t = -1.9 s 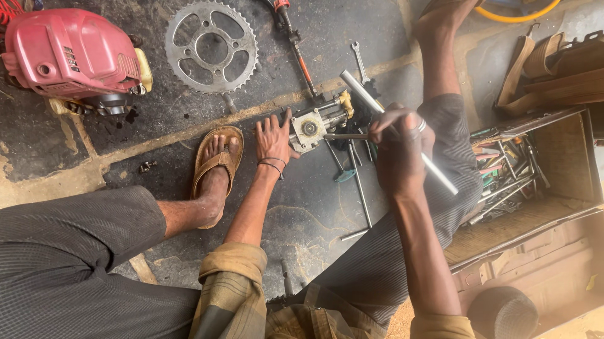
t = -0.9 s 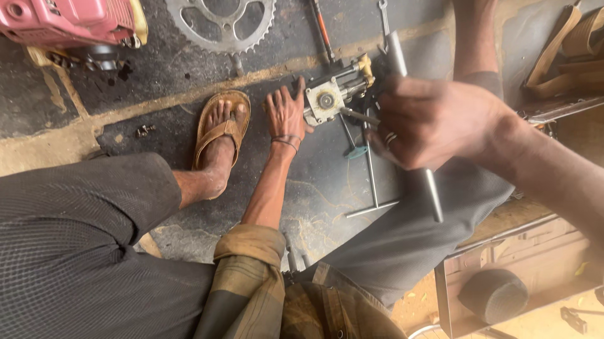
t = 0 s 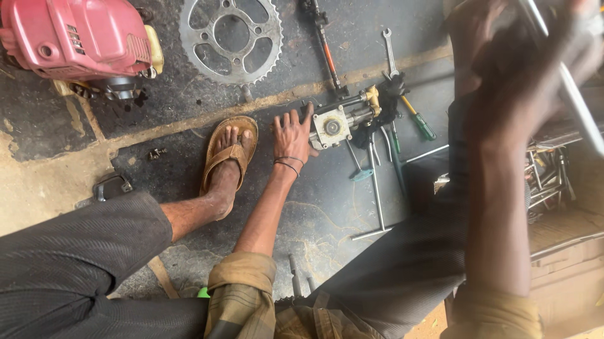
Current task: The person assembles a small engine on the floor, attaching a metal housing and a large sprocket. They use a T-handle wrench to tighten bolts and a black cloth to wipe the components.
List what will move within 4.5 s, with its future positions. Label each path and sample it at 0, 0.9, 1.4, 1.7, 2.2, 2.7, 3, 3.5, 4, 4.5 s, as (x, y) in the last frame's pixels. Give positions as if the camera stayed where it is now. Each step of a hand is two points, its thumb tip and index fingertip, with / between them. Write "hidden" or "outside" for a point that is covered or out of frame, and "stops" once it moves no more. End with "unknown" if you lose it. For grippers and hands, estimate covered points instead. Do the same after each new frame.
steel T-handle wrench: (557, 68) (417, 104) (413, 89) (410, 80) stops
silver metal pump housing: (337, 124) (326, 115) (323, 115) (322, 113) (328, 119) (315, 48) (251, 38) (241, 43) (242, 47) (233, 45)
left hand: (315, 155)/(308, 102) (317, 155)/(296, 100) (319, 153)/(294, 101) (319, 152)/(293, 102) (320, 142)/(302, 100) (264, 67)/(272, 5) (189, 57)/outside (194, 76)/(211, 13) (201, 38)/(216, 5) (202, 37)/outside
right hand: (546, 13)/(531, 31) (419, 56)/(428, 43) (418, 67)/(429, 48) (369, 61)/(370, 56) (352, 74)/(356, 63) outside outside outside (306, 16)/(306, 16) (297, 24)/(302, 21)

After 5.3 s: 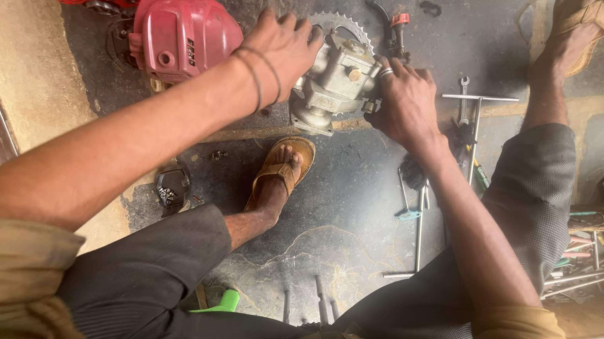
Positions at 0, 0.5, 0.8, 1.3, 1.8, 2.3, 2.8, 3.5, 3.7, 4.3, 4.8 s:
silver metal pump housing: (335, 80) (341, 78) (345, 64) (333, 72) (339, 75) (344, 67) (337, 71) (333, 74) stops
black cloth rag: (415, 171) (415, 171) (415, 171) (415, 171) (434, 153) (336, 81) (352, 86) (353, 89) (340, 82) (374, 87) (350, 97)
left hand: (275, 82)/(311, 24) (289, 77)/(314, 29) (298, 90)/(315, 24) (282, 99)/(301, 36) (294, 100)/(341, 21) (297, 100)/(344, 27) (294, 100)/(343, 27) (294, 106)/(339, 29) (292, 104)/(341, 29) (294, 107)/(340, 29) (291, 101)/(338, 27)
right hand: (380, 105)/(382, 67) (385, 102)/(386, 86) (391, 77)/(392, 43) (454, 91)/(468, 59) (422, 164)/(415, 155) (341, 99)/(325, 82) (352, 99)/(327, 90) (353, 99)/(345, 80) (341, 102)/(326, 91) (386, 93)/(381, 76) (348, 108)/(336, 91)

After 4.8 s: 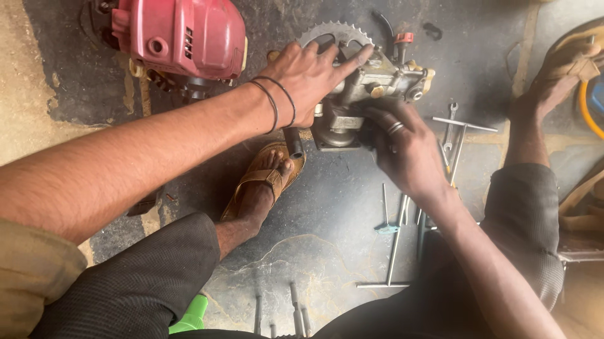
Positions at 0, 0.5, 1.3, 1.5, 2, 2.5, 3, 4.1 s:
black cloth rag: (377, 122) (436, 105) (464, 124) (516, 120) (453, 124) outside (387, 127) (378, 153)
left hand: (303, 110)/(371, 43) (305, 112)/(375, 45) (303, 111)/(373, 42) (313, 118)/(370, 40) (299, 106)/(371, 40) (302, 107)/(374, 37) (311, 114)/(371, 34) (310, 128)/(369, 43)
right hand: (370, 132)/(363, 112) (401, 110)/(400, 92) (418, 118)/(419, 100) (437, 105)/(435, 94) (391, 123)/(391, 96) (486, 101)/(483, 85) (364, 135)/(366, 110) (417, 127)/(415, 112)

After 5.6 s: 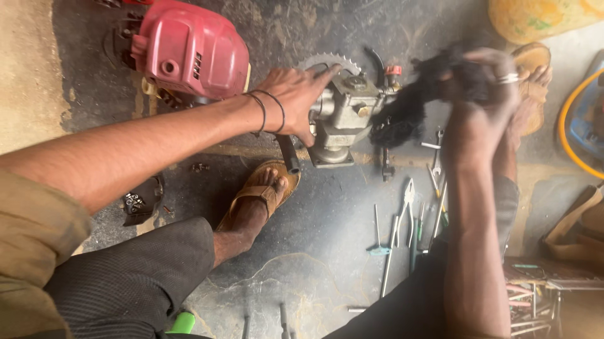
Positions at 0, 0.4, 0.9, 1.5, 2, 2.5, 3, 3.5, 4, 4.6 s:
silver metal pump housing: (343, 111) (340, 116) (342, 109) (348, 101) (350, 105) (348, 110) (347, 110) (347, 109) (352, 112) (377, 232)
black cloth rag: (420, 99) (345, 73) (388, 97) (355, 132) (455, 133) (421, 104) (457, 116) (431, 122) (429, 126) (556, 244)
left hand: (303, 146)/(329, 63) (307, 141)/(309, 83) (307, 144)/(317, 62) (313, 141)/(324, 53) (309, 138)/(319, 56) (308, 146)/(321, 59) (308, 144)/(322, 58) (310, 145)/(325, 59) (320, 141)/(339, 56) (373, 198)/(441, 140)
right hand: (440, 79)/(455, 62) (352, 68)/(341, 59) (388, 80)/(384, 66) (367, 131)/(357, 120) (466, 144)/(471, 133) (425, 121)/(426, 107) (456, 116)/(466, 104) (443, 113)/(441, 102) (438, 119)/(441, 110) outside

